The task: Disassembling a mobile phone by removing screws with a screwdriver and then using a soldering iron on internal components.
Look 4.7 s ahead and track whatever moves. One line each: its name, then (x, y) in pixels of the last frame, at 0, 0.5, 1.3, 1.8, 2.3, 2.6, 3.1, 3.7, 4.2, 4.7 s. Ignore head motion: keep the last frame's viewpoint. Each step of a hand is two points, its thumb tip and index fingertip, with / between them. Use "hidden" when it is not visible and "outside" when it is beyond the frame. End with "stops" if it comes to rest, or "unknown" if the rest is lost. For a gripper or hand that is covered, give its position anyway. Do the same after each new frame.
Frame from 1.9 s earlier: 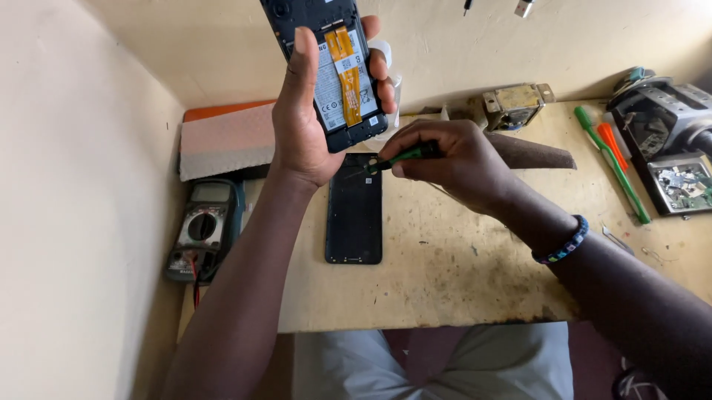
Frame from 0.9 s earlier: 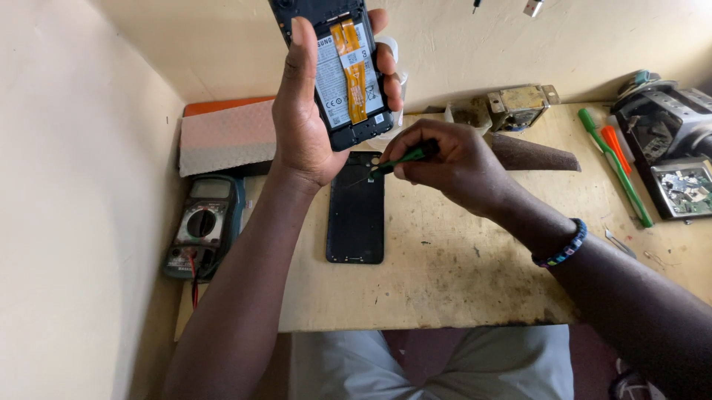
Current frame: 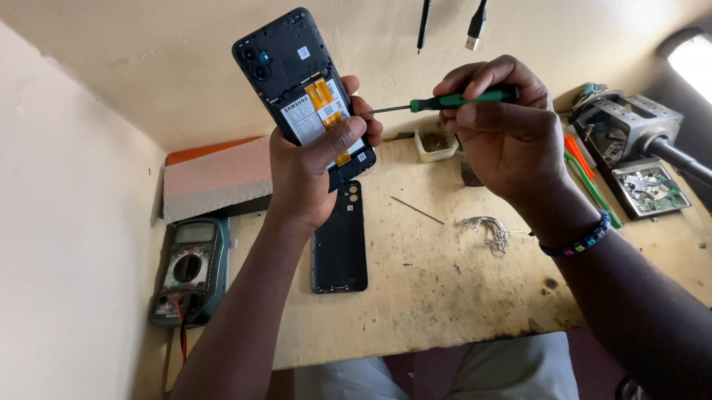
opened Samsung phone with exposed battery: (305, 98) (300, 97) (300, 98) (297, 98) (291, 95) (279, 94) (281, 95) (278, 94) stops
green and black precision screwdriver: (443, 102) (438, 103) (436, 103) (434, 103) (435, 101) (439, 120) (424, 136) (425, 122) (421, 119) (419, 120)
left hand: (361, 122)/(354, 84) (355, 120)/(351, 84) (352, 117)/(351, 84) (349, 114)/(346, 84) (344, 109)/(337, 80) (328, 123)/(323, 75) (330, 125)/(324, 74) (324, 122)/(321, 73) stops
right hand: (464, 119)/(476, 100) (459, 114)/(468, 97) (458, 115)/(467, 98) (457, 115)/(466, 99) (453, 115)/(466, 96) (448, 125)/(475, 106) (428, 141)/(449, 126) (435, 111)/(460, 108) (437, 108)/(455, 105) (435, 109)/(453, 104)

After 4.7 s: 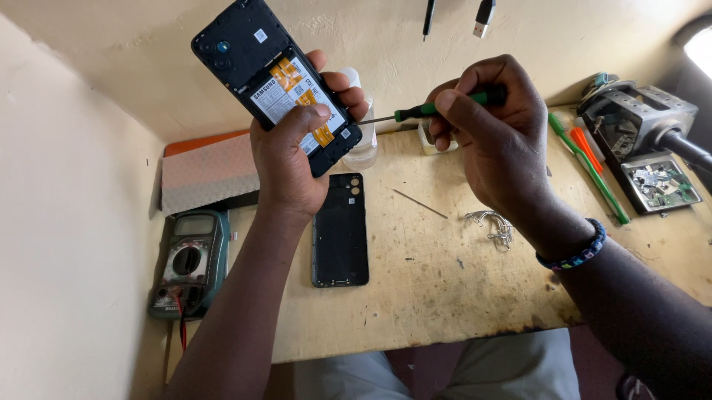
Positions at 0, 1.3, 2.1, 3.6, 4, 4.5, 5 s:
opened Samsung phone with exposed battery: (276, 81) (273, 81) (296, 85) (279, 81) stops
green and black precision screwdriver: (426, 110) (423, 108) (438, 96) (446, 109) (429, 128) (424, 133) (406, 139)
left hand: (325, 111)/(319, 58) (319, 109)/(316, 56) (359, 109)/(349, 68) (343, 114)/(326, 60) (337, 115)/(317, 57) (340, 117)/(320, 59) (294, 83)/(320, 60)
right hand: (443, 99)/(461, 94) (443, 96)/(455, 95) (460, 92)/(472, 86) (457, 113)/(490, 95) (435, 133)/(459, 123) (427, 138)/(451, 133) (413, 144)/(414, 145)

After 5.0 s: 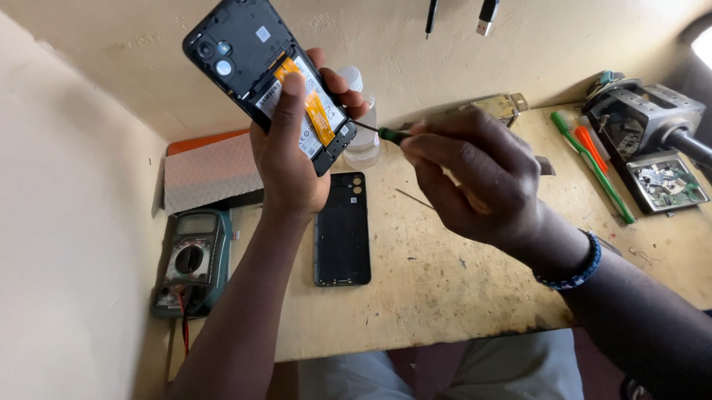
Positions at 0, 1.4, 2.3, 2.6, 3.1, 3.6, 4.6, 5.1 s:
opened Samsung phone with exposed battery: (274, 81) (274, 85) (248, 83) (257, 82) (270, 88) stops
green and black precision screwdriver: (405, 138) (408, 135) (385, 191) (418, 133) (384, 148) stops
left hand: (293, 81)/(319, 58) (258, 88)/(320, 66) (227, 84)/(291, 55) (229, 76)/(299, 54) (238, 79)/(309, 53) stops
right hand: (412, 142)/(413, 143) (398, 142)/(414, 131) (375, 197)/(381, 191) (423, 141)/(438, 120) (399, 164)/(407, 152) (393, 165)/(403, 154) (394, 165)/(405, 157) (393, 165)/(402, 162)

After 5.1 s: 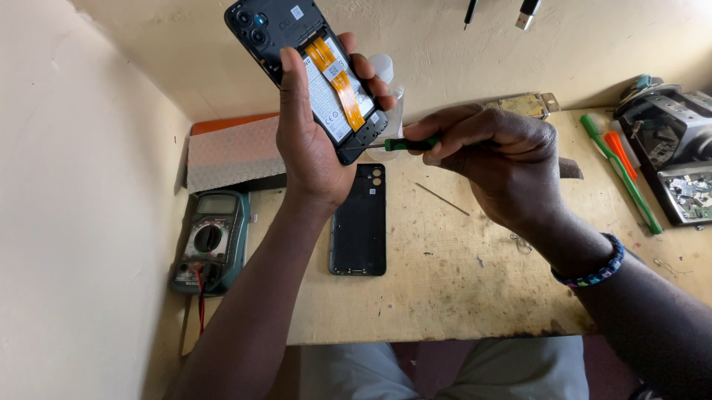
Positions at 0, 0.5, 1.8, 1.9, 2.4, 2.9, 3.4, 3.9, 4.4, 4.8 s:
opened Samsung phone with exposed battery: (308, 72) (307, 72) (307, 71) (308, 70) (306, 70) (330, 72) (334, 76) stops
green and black precision screwdriver: (416, 143) (415, 147) (413, 155) (412, 156) (417, 134) (493, 67) (482, 76) (486, 78) (494, 82) (460, 143)
left hand: (283, 63)/(351, 39) (283, 63)/(349, 40) (274, 63)/(349, 40) (275, 64)/(349, 39) (266, 60)/(346, 39) (376, 93)/(383, 59) (391, 98)/(388, 60) (390, 96)/(387, 57) (360, 71)/(380, 59) (271, 66)/(379, 57)
right hand: (427, 159)/(437, 157) (426, 162)/(435, 160) (429, 165)/(432, 172) (429, 165)/(433, 174) (417, 144)/(432, 134) (509, 68)/(525, 58) (496, 77)/(514, 64) (498, 87)/(520, 67) (496, 91)/(540, 54) (464, 150)/(514, 115)

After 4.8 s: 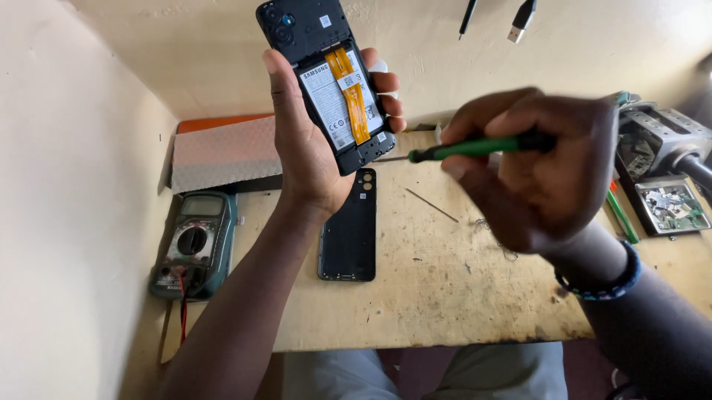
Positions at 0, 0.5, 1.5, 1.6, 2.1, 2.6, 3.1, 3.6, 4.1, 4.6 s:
opened Samsung phone with exposed battery: (328, 81) (328, 81) (321, 87) (320, 88) (325, 90) (327, 89) (327, 88) (303, 82) (314, 87) (313, 89)
green and black precision screwdriver: (456, 150) (420, 191) (402, 198) (399, 202) (401, 194) (399, 198) (403, 194) (433, 151) (391, 205) (392, 201)
left hand: (267, 65)/(376, 61) (267, 67)/(374, 51) (261, 78)/(368, 56) (259, 77)/(367, 54) (265, 78)/(376, 52) (268, 81)/(379, 54) (270, 78)/(376, 55) (244, 77)/(341, 59) (249, 73)/(353, 60) (248, 72)/(353, 61)
right hand: (459, 156)/(510, 124) (415, 201)/(445, 183) (393, 208)/(398, 196) (392, 220)/(398, 185) (392, 203)/(412, 186) (407, 199)/(403, 187) (385, 205)/(410, 184) (424, 164)/(448, 144) (379, 218)/(383, 210) (380, 215)/(385, 205)

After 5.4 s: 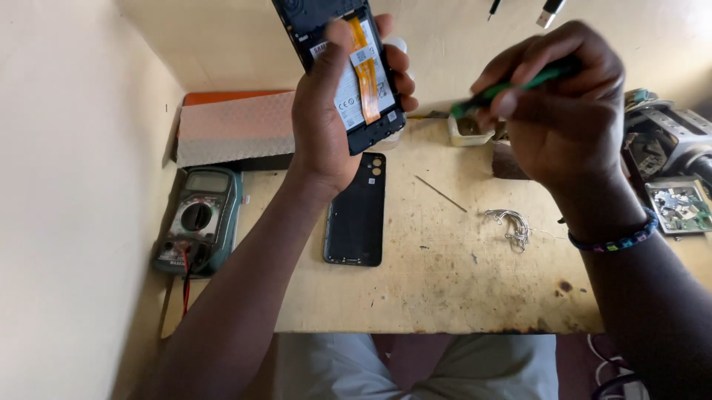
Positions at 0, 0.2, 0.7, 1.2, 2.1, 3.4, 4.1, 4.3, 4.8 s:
opened Samsung phone with exposed battery: (339, 58) (352, 60) (348, 59) (347, 58) (324, 53) (322, 56) stops
green and black precision screwdriver: (491, 97) (510, 64) (505, 66) (507, 68) (468, 123) (447, 144) (446, 142) (443, 146) (452, 137)
left hand: (335, 37)/(390, 23) (400, 80)/(408, 37) (409, 80)/(405, 33) (407, 80)/(404, 36) (343, 38)/(372, 25) (377, 62)/(370, 24) (367, 57)/(365, 19) stops
right hand: (494, 99)/(522, 81) (515, 74)/(553, 58) (506, 78)/(547, 62) (507, 82)/(548, 61) (458, 127)/(493, 125) (444, 147)/(445, 129) (424, 151)/(458, 132) (431, 148)/(450, 134) (424, 157)/(462, 117)

